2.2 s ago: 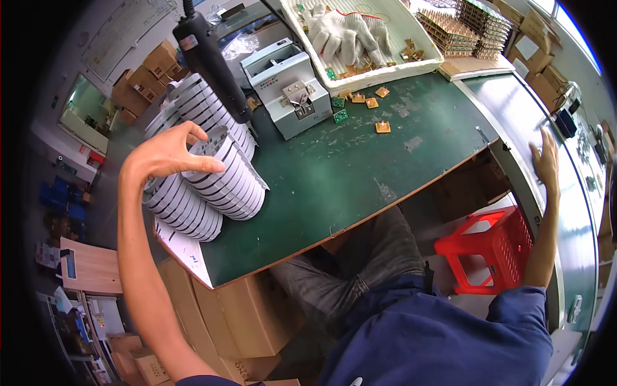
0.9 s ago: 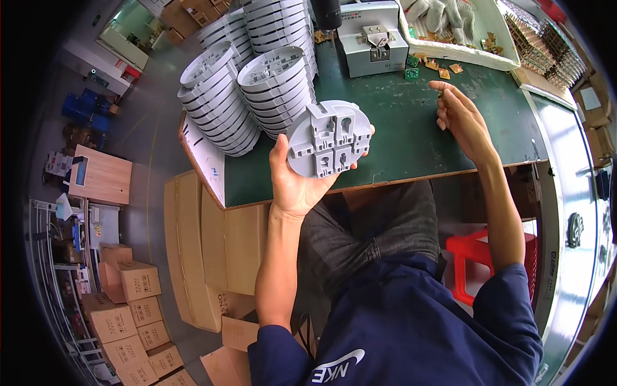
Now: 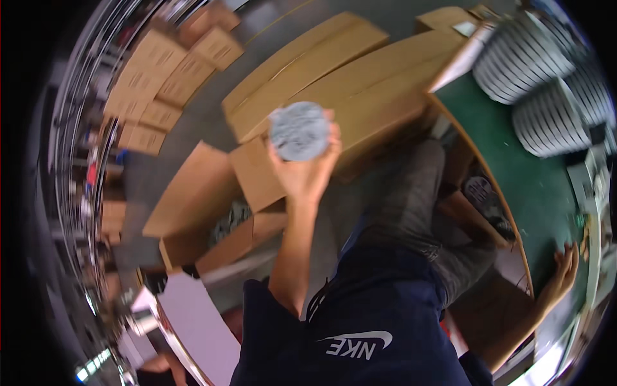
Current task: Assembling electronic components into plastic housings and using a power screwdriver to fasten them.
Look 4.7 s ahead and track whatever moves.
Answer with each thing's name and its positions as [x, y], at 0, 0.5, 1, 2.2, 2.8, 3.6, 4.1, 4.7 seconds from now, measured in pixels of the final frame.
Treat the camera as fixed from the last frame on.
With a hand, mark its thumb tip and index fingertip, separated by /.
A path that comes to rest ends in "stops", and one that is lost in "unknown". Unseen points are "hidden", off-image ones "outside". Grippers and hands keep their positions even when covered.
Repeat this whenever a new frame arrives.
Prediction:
round grey plastic housing: hidden hidden hidden [535, 188] [533, 192] [215, 208] hidden hidden
round grey plastic housing: [566, 107] [566, 107] [566, 107] [566, 107] [566, 107] [566, 107] [566, 107] [578, 104]
left hand: [265, 140]/[299, 113] [243, 138]/[260, 120] unknown
right hand: [570, 255]/[574, 243] [565, 249]/[567, 237] [554, 249]/[561, 239] [558, 246]/[563, 238] [555, 250]/[563, 240] [565, 252]/[570, 242] [554, 252]/[561, 243] [552, 248]/[560, 239]

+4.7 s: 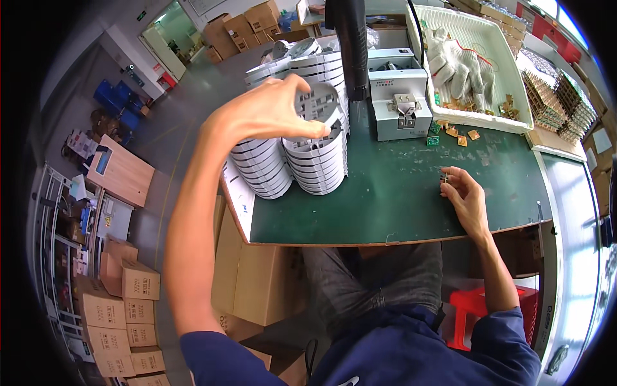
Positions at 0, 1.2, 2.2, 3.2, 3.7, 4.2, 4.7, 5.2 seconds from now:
round grey plastic housing: [319, 106] [347, 197] [396, 186] stops
small green and tan circuit board: [444, 178] [445, 176] [426, 202] [388, 168] stops
black electric screwdriver: [351, 41] [351, 41] [351, 41] [351, 41] [351, 41] [407, 73] [413, 76] [406, 105]
left hand: [323, 141]/[296, 90] [304, 192]/[358, 174] [418, 214]/[409, 198] [412, 206]/[378, 166] [413, 207]/[382, 172] stops
right hand: [444, 186]/[443, 171] [444, 183]/[443, 167] [423, 215]/[423, 190] [394, 175]/[385, 158] [403, 158]/[399, 139] [392, 30]/[375, 33] [392, 46]/[398, 50] [378, 102]/[377, 74]

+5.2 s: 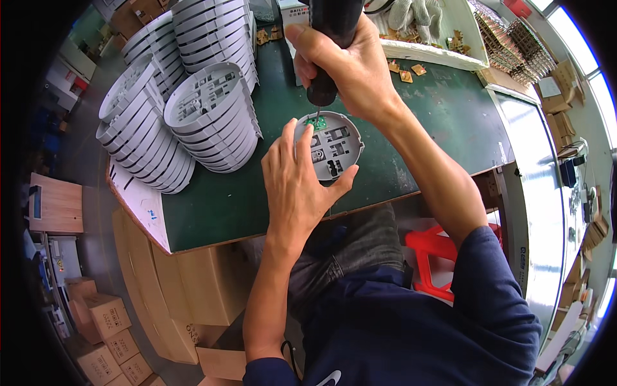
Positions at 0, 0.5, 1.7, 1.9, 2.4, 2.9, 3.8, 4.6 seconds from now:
round grey plastic housing: [328, 146] [328, 145] [356, 138] [507, 119] [543, 211] stops
round grey plastic housing: [203, 95] [203, 95] [213, 81] [208, 80] [256, 83] [289, 173] [250, 232] hidden
small green and tan circuit board: [316, 124] [316, 124] [342, 109] hidden hidden hidden hidden hidden
small green and tan circuit board: [418, 69] [418, 69] [418, 69] [418, 69] [418, 69] [402, 73] hidden [388, 103]
black electric screwdriver: [331, 34] [315, 39] outside stops
left hand: [353, 168]/[308, 127] [353, 167]/[308, 126] [221, 117]/[190, 83] [218, 121]/[193, 87] [251, 135]/[242, 59] [217, 161]/[306, 127] [194, 242]/[252, 191] [162, 353]/[139, 320]
right hand: [288, 25]/outside [270, 43]/[290, 44] [352, 139]/[358, 103] [492, 123]/[495, 104] [486, 112]/[485, 94] [403, 77]/[409, 65] [409, 93]/[393, 77] [396, 113]/[388, 95]

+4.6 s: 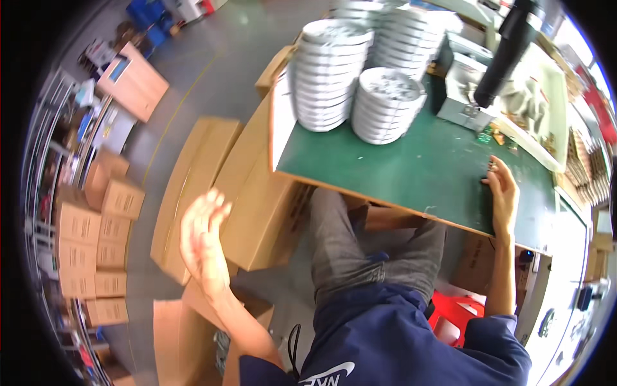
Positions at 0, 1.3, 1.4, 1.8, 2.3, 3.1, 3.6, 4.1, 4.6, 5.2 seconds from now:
round grey plastic housing: [391, 86] [418, 166] [419, 168] [426, 167] [457, 162] [457, 162] [457, 162] [444, 171] stops
small green and tan circuit board: [492, 165] [489, 167] [489, 168] [489, 169] [496, 179] [481, 186] [476, 193] [451, 149] [444, 153] [444, 153]
black electric screwdriver: [507, 53] [507, 53] [507, 53] [507, 53] [507, 53] [507, 53] [507, 53] [507, 53] [507, 53] [468, 58]
left hand: [209, 232]/[204, 193] [381, 133]/[432, 148] [382, 134]/[433, 150] [396, 138]/[436, 151] [466, 193]/[465, 155] [467, 197]/[476, 176] [464, 194]/[464, 186] [450, 197]/[434, 143] [449, 196]/[437, 148] [449, 197]/[433, 152]
right hand: [493, 175]/[493, 160] [483, 176]/[487, 160] [483, 176]/[487, 160] [484, 177]/[488, 161] [487, 188]/[487, 166] [481, 192]/[468, 171] [468, 203]/[466, 179] [449, 157]/[452, 140] [447, 160]/[447, 142] [501, 29]/[480, 35]

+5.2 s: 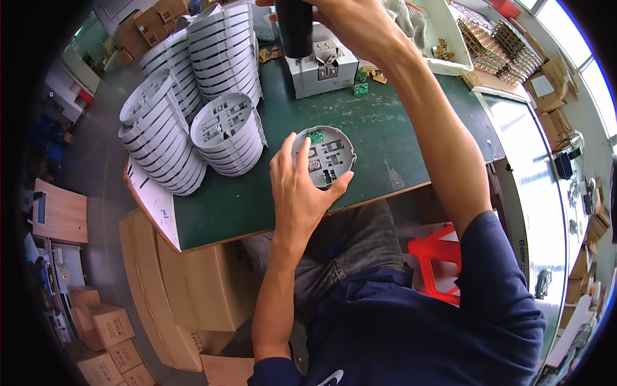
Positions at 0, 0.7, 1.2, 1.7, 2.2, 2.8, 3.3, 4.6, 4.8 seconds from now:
round grey plastic housing: [323, 156] [327, 154] [326, 154] [325, 155] [325, 155] [324, 154] [327, 158] [523, 173] [539, 203]
round grey plastic housing: [222, 121] [222, 121] [222, 121] [222, 121] [222, 121] [222, 121] [222, 121] [229, 109] [224, 109]
black electric screwdriver: [295, 21] [338, 28] [327, 54] [320, 59] [313, 62] [301, 56] [297, 40] [300, 16] [300, 16]
right hand: outside outside [294, 47]/[308, 56] [288, 52]/[303, 59] [276, 66]/[288, 55] [268, 72]/[274, 62] [266, 76]/[269, 50] [527, 165]/[530, 148] [505, 133]/[509, 116]

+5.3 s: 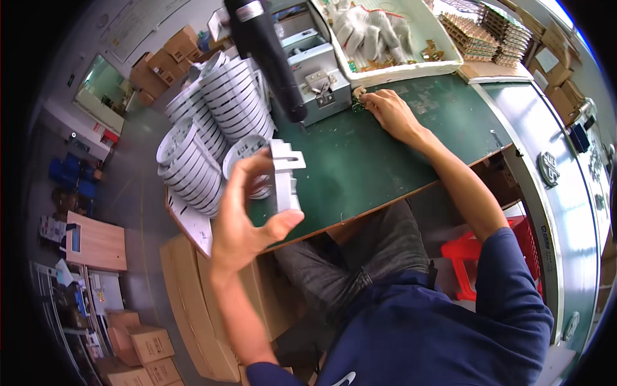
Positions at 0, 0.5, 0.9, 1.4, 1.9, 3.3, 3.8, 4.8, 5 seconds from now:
round grey plastic housing: [283, 179] [298, 194] [299, 192] [257, 320] hidden hidden hidden hidden hidden
round grey plastic housing: [246, 154] [246, 154] [246, 154] [246, 154] [246, 154] [286, 188] [294, 180] [323, 160] [323, 160]
small green and tan circuit board: [359, 106] [379, 117] [398, 115] hidden hidden [398, 116] [403, 113] [329, 173] [338, 180]
small green and tan circuit board: [360, 93] [361, 117] stops
left hand: [297, 215]/[272, 160] [247, 192]/[308, 162] [250, 191]/[307, 160] [247, 340]/[241, 309] [222, 365]/[217, 339] [233, 190]/[288, 158] [264, 184]/[296, 155] [353, 179]/[339, 160] [352, 186]/[340, 162]
right hand: [368, 107]/[364, 98] [388, 118]/[380, 105] [402, 114]/[396, 102] [419, 95]/[413, 88] [415, 107]/[408, 94] [406, 120]/[398, 103] [409, 119]/[404, 100] [355, 173]/[342, 160] [359, 174]/[342, 169]

